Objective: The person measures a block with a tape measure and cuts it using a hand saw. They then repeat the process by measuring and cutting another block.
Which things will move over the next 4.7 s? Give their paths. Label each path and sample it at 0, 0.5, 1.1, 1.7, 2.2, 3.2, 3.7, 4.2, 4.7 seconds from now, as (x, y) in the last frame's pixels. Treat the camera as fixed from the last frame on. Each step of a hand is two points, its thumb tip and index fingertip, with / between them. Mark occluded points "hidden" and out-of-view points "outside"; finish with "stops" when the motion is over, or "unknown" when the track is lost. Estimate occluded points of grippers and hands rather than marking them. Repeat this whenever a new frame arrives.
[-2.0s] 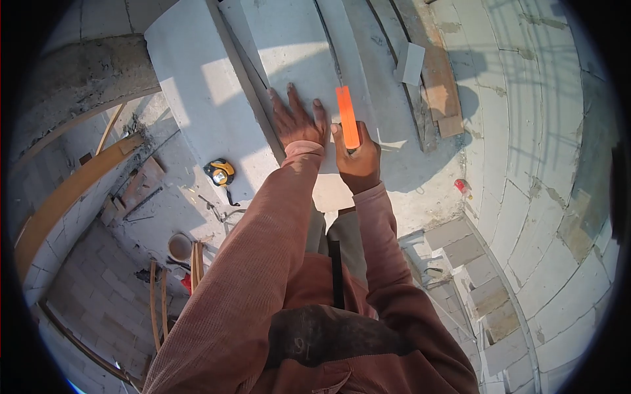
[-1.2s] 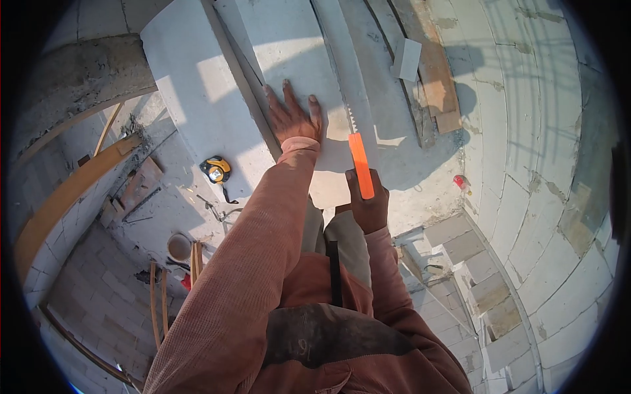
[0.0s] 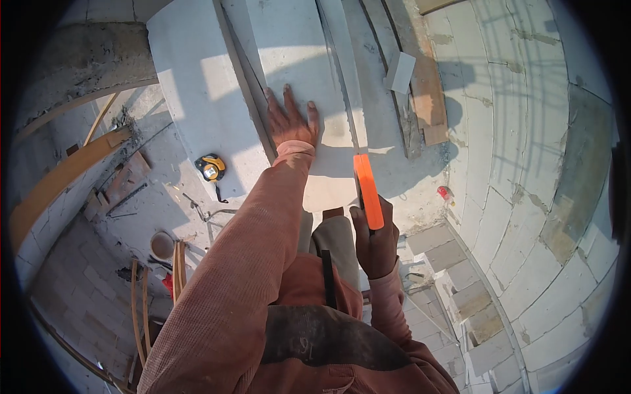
hand saw with orange handle: (357, 141) (332, 55) (336, 73) (337, 93) (328, 32) (346, 122) (341, 106) (338, 72) (334, 59)
left hand: (309, 107)/(284, 88) (310, 104)/(285, 86) (313, 105)/(287, 87) (311, 104)/(285, 85) (302, 93)/(278, 79) (269, 44)/(267, 63) (271, 39)/(268, 62) (274, 41)/(272, 65) (277, 44)/(273, 68)
right hand: (350, 212)/(368, 196) (337, 108)/(355, 102) (343, 138)/(360, 130) (341, 163)/(360, 156) (314, 63)/(324, 75) (342, 185)/(346, 188) (335, 159)/(341, 166) (335, 122)/(340, 127) (331, 104)/(339, 110)

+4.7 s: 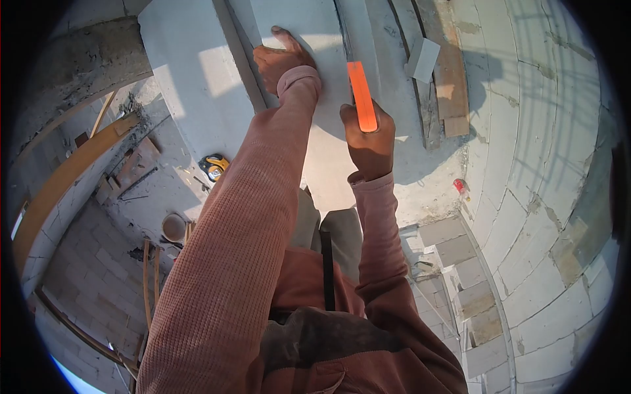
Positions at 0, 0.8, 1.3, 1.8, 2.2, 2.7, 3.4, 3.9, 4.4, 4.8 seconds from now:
hand saw with orange handle: (351, 54) (356, 95) (349, 51) (343, 22) (361, 80) (366, 51) outside (330, 25) outside outside
large pale gray concrete block: (319, 71) (319, 71) (319, 71) (319, 71) (319, 71) (319, 71) (319, 71) (319, 71) (319, 71) (331, 85)
left hand: (283, 32)/(281, 59) (278, 27)/(278, 52) (280, 29)/(280, 55) (277, 30)/(276, 54) (279, 31)/(278, 54) (280, 27)/(277, 53) (282, 28)/(270, 50) (281, 24)/(270, 45) (283, 30)/(271, 48) (305, 111)/(286, 117)
right hand: (346, 109)/(355, 115) (349, 149)/(355, 151) (344, 106)/(350, 109) (339, 63)/(350, 72) (356, 154)/(373, 163) (379, 129)/(404, 145) outside/(377, 20) (366, 96)/(372, 117) (314, 3)/(333, 26) (313, 3)/(335, 21)

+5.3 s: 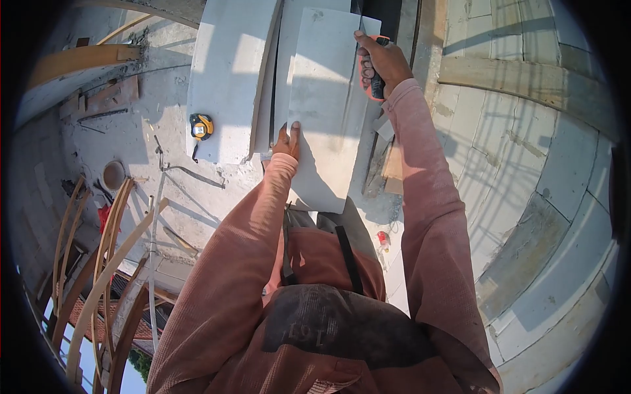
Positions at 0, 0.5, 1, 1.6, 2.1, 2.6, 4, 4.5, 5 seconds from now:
hand saw with orange handle: (364, 41) (361, 44) (366, 11) (363, 31) (369, 30) (359, 75) (351, 100) (350, 100) (353, 93)
large pale gray concrete block: (325, 106) (325, 98) (325, 83) (325, 90) stops
left hand: (297, 125)/(282, 124) (306, 39)/(292, 49) (312, 36)/(297, 53) (312, 41)/(299, 60) (312, 40)/(298, 59) (298, 42)/(290, 58) (308, 44)/(295, 61) (307, 47)/(294, 67) (310, 42)/(293, 59)
right hand: (354, 35)/(362, 54) (363, 64)/(379, 73) (363, 18)/(377, 34) (356, 54)/(368, 66) (353, 51)/(364, 65) (340, 114)/(352, 121) (332, 143)/(343, 149) (328, 141)/(337, 150) (336, 127)/(343, 142)

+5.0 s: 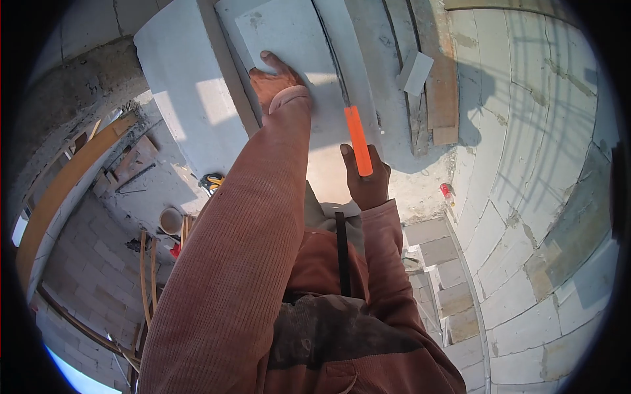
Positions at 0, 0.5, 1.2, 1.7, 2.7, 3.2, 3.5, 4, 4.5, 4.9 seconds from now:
hand saw with orange handle: (346, 95) (346, 99) (347, 110) (257, 5) (268, 57) (287, 57) (299, 31) (387, 178) (441, 188) (415, 177)
left hand: (269, 50)/(265, 74) (265, 55)/(267, 78) (263, 51)/(264, 71) (264, 53)/(265, 73) (267, 52)/(268, 71) (267, 51)/(267, 72) (265, 52)/(267, 71) (266, 52)/(268, 73) (258, 47)/(240, 61) outside
right hand: (342, 148)/(357, 160) (345, 158)/(356, 168) (350, 190)/(368, 187) outside (309, 126)/(346, 90) (316, 111)/(348, 89) (308, 54)/(336, 37) (384, 320)/(409, 300) (434, 246)/(459, 225) (408, 233)/(422, 208)

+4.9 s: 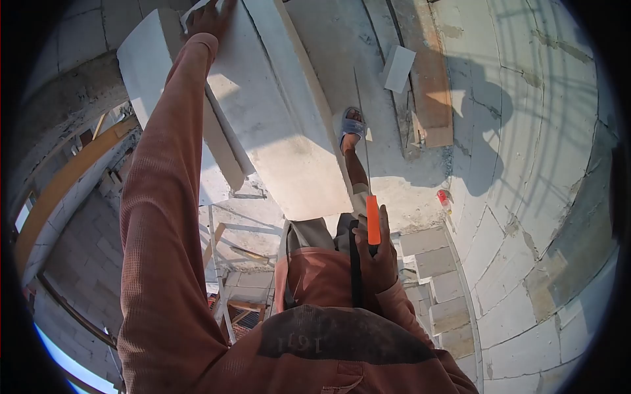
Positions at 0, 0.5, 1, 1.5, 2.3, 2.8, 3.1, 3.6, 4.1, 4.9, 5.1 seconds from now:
hand saw with orange handle: (369, 172) (393, 186) (357, 198) (367, 187) (361, 182) (378, 172) (393, 135) (361, 42) (370, 67) (188, 154) (184, 158)
large pale gray concrete block: (271, 98) (274, 106) (274, 120) (284, 122) (267, 125) (244, 136) (222, 145) (215, 125) (204, 128) (209, 124) (209, 124)
left hand: (233, 2)/outside outside/(207, 4) outside outside (188, 15)/(169, 18) (107, 64)/(118, 63) (88, 123)/(105, 113) (110, 145)/(128, 141) (117, 144)/(92, 140) (180, 113)/(158, 95) (181, 114)/(159, 96)
right hand: (359, 237)/(380, 209) (371, 230)/(392, 212) (347, 214)/(356, 209) (358, 205)/(362, 202) (365, 197)/(372, 195) (378, 184)/(386, 181) (385, 143)/(395, 135) (353, 54)/(367, 37) (336, 173)/(361, 141) (212, 215)/(223, 190) (211, 219)/(220, 193)

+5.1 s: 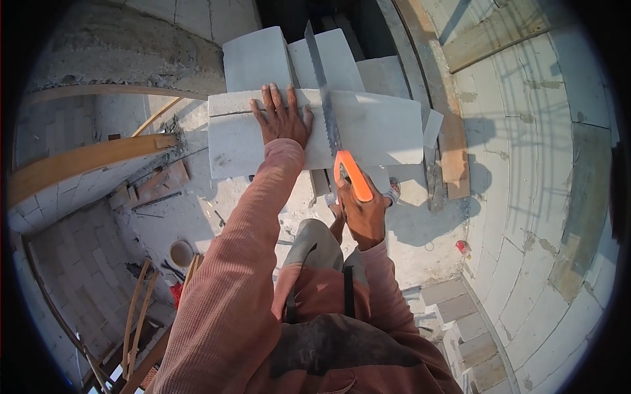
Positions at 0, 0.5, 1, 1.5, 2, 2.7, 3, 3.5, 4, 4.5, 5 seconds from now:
hand saw with orange handle: (331, 128) (332, 131) (336, 137) (338, 147) (337, 154) (329, 117) (340, 152) (342, 161) (359, 145) (416, 228) (405, 217)
right hand: (340, 184)/(348, 167) (338, 188)/(347, 168) (347, 205)/(354, 179) (345, 200)/(352, 178) (344, 213)/(351, 188) (339, 160)/(342, 164) (361, 200)/(357, 195) (369, 228)/(366, 218) (375, 209)/(373, 204) (406, 290)/(404, 288) (392, 289)/(390, 290)

